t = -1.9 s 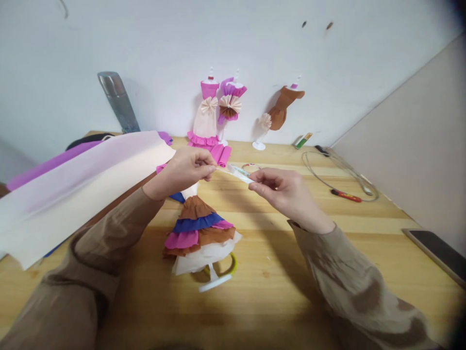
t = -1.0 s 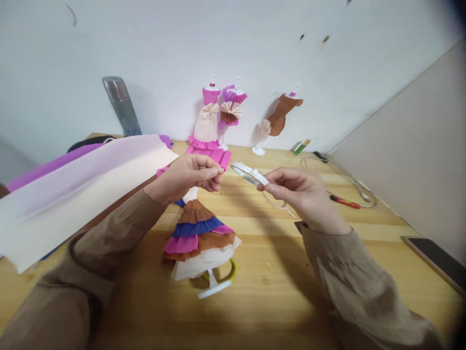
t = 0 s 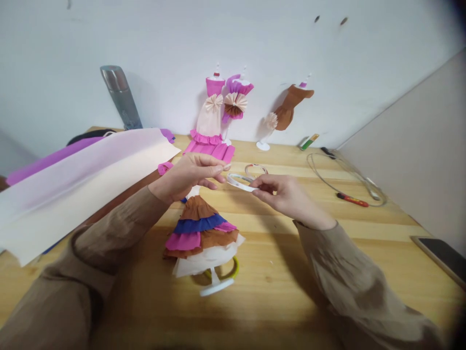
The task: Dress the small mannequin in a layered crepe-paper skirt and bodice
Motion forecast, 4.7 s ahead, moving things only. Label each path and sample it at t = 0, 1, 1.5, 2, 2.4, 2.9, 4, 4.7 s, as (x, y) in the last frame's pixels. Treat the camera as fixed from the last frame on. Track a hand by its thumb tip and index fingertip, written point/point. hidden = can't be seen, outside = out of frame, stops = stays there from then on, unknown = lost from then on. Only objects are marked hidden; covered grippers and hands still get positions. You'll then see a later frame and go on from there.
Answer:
white tape roll: (241, 182) (230, 187) (231, 183) (232, 185) (227, 189) (229, 189) stops
left hand: (230, 169)/(228, 169) (236, 194)/(225, 194) (230, 196)/(223, 193) (228, 195)/(221, 193) (227, 191)/(221, 192) (227, 190)/(223, 192) (230, 184)/(233, 188) (228, 231)/(210, 233)
right hand: (252, 191)/(251, 194) (248, 191)/(245, 192) (248, 187)/(248, 193) (244, 189)/(244, 193) (238, 198)/(235, 200) (231, 197)/(233, 201) (238, 193)/(240, 204) (255, 229)/(255, 233)

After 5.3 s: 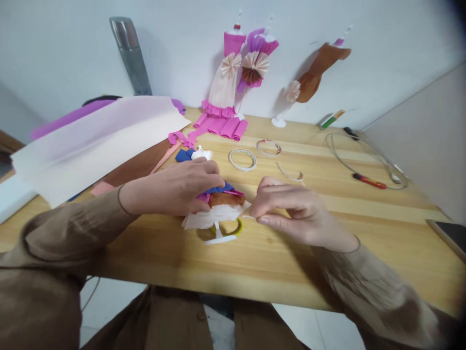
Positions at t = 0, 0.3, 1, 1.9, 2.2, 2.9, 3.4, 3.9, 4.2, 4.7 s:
small mannequin in tiered crepe-paper dress: (215, 192) (213, 192) (213, 194) (213, 193) (213, 192) (217, 189) (218, 186) (213, 185) (223, 177) (227, 176)
small white strip of tape: (249, 216) (241, 232) (240, 218) hidden hidden hidden hidden hidden (234, 225) (243, 177)
left hand: (211, 206)/(221, 201) (208, 190)/(205, 201) (221, 217)/(219, 196) unknown
right hand: (255, 220)/(254, 225) (248, 234)/(245, 241) (245, 219)/(248, 228) (246, 229)/(246, 238) (240, 236)/(238, 244) (239, 198)/(241, 205) (246, 186)/(248, 193) (246, 229)/(249, 238) (242, 224)/(245, 235) (247, 175)/(253, 186)

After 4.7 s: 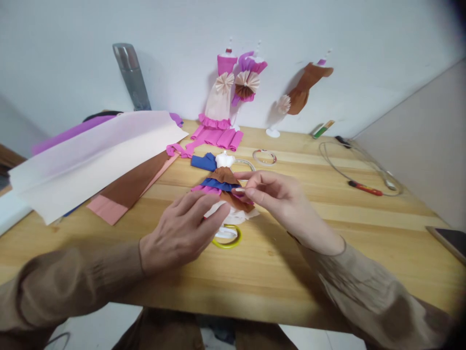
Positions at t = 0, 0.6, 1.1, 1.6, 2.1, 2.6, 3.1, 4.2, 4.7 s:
small white strip of tape: (240, 190) (240, 183) hidden hidden hidden hidden hidden (247, 176) hidden
left hand: (211, 220)/(227, 211) (231, 199)/(231, 199) (228, 201)/(229, 204) (228, 199)/(231, 197) (224, 195)/(226, 198) (222, 195)/(224, 199) (225, 189)/(233, 180) (227, 185)/(229, 186) (224, 187)/(227, 187)
right hand: (243, 187)/(250, 199) (247, 184)/(248, 192) (236, 191)/(234, 198) (234, 186)/(230, 193) (233, 188)/(228, 194) (238, 190)/(231, 195) (235, 187)/(229, 193) (253, 178)/(238, 167) (252, 185)/(235, 179)

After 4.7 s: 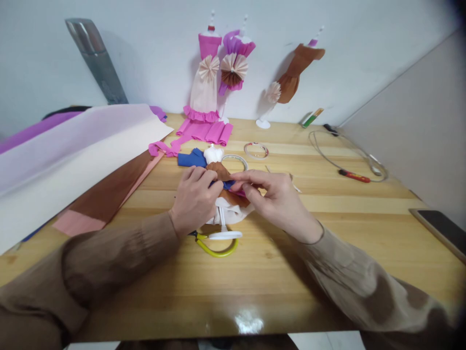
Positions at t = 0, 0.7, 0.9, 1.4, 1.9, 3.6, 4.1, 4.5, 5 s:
small mannequin in tiered crepe-paper dress: (221, 185) (219, 184) (217, 184) (216, 186) (214, 187) hidden (213, 182) (206, 162) (207, 152)
left hand: (215, 190)/(218, 189) (216, 194)/(211, 202) (213, 193)/(210, 201) (212, 201)/(217, 202) (187, 164)/(194, 177) unknown
right hand: (245, 186)/(226, 181) (227, 209)/(224, 183) (230, 203)/(225, 193) (232, 203)/(239, 214) (222, 235)/(225, 238) (236, 214)/(233, 203) (244, 188)/(264, 132) (247, 173)/(237, 170) (243, 180)/(232, 159)

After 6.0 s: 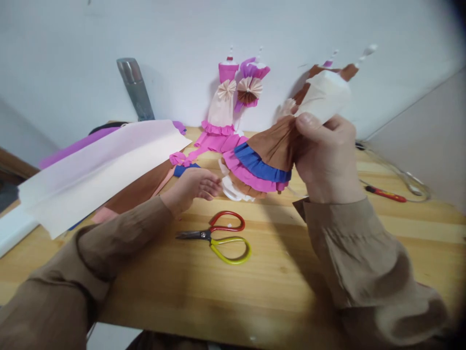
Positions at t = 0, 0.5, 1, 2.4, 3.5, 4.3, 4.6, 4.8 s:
small mannequin in tiered crepe-paper dress: (277, 151) (263, 154) (266, 154) (253, 159) hidden (247, 168) stops
left hand: (220, 175)/(218, 183) (228, 177)/(230, 177) (222, 172)/(227, 171) (230, 183)/(228, 178) (186, 134)/(186, 130) (242, 167)/(239, 164) (241, 165)/(234, 164) (239, 163)/(231, 163)
right hand: (292, 119)/(296, 115) (275, 130)/(286, 123) (278, 128)/(287, 126) (258, 133)/(264, 125) unknown

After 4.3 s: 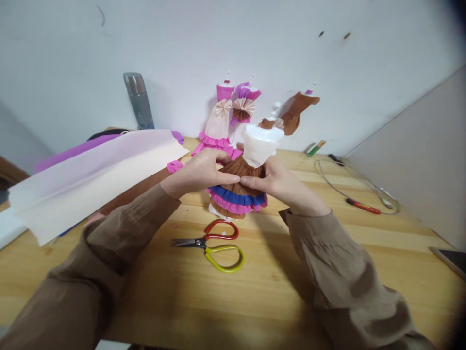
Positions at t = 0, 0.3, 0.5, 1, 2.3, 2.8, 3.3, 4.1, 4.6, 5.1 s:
small mannequin in tiered crepe-paper dress: (242, 179) (242, 177) (240, 177) (227, 164) (219, 163) (209, 161) (208, 159) (203, 163) (207, 148) hidden
scissors with red and yellow handles: (209, 243) (209, 243) (209, 243) (209, 243) (209, 243) (209, 243) (210, 250) (279, 238) (274, 200) (270, 173)
left hand: (238, 177)/(235, 174) (237, 175)/(231, 174) (235, 174)/(228, 173) (224, 160)/(221, 160) (226, 151)/(221, 148) (212, 138)/(215, 140) (209, 135)/(212, 143) (206, 138)/(207, 149) (203, 127)/(207, 131) unknown
right hand: (238, 178)/(232, 155) (246, 181)/(234, 159) (257, 169)/(246, 153) unknown

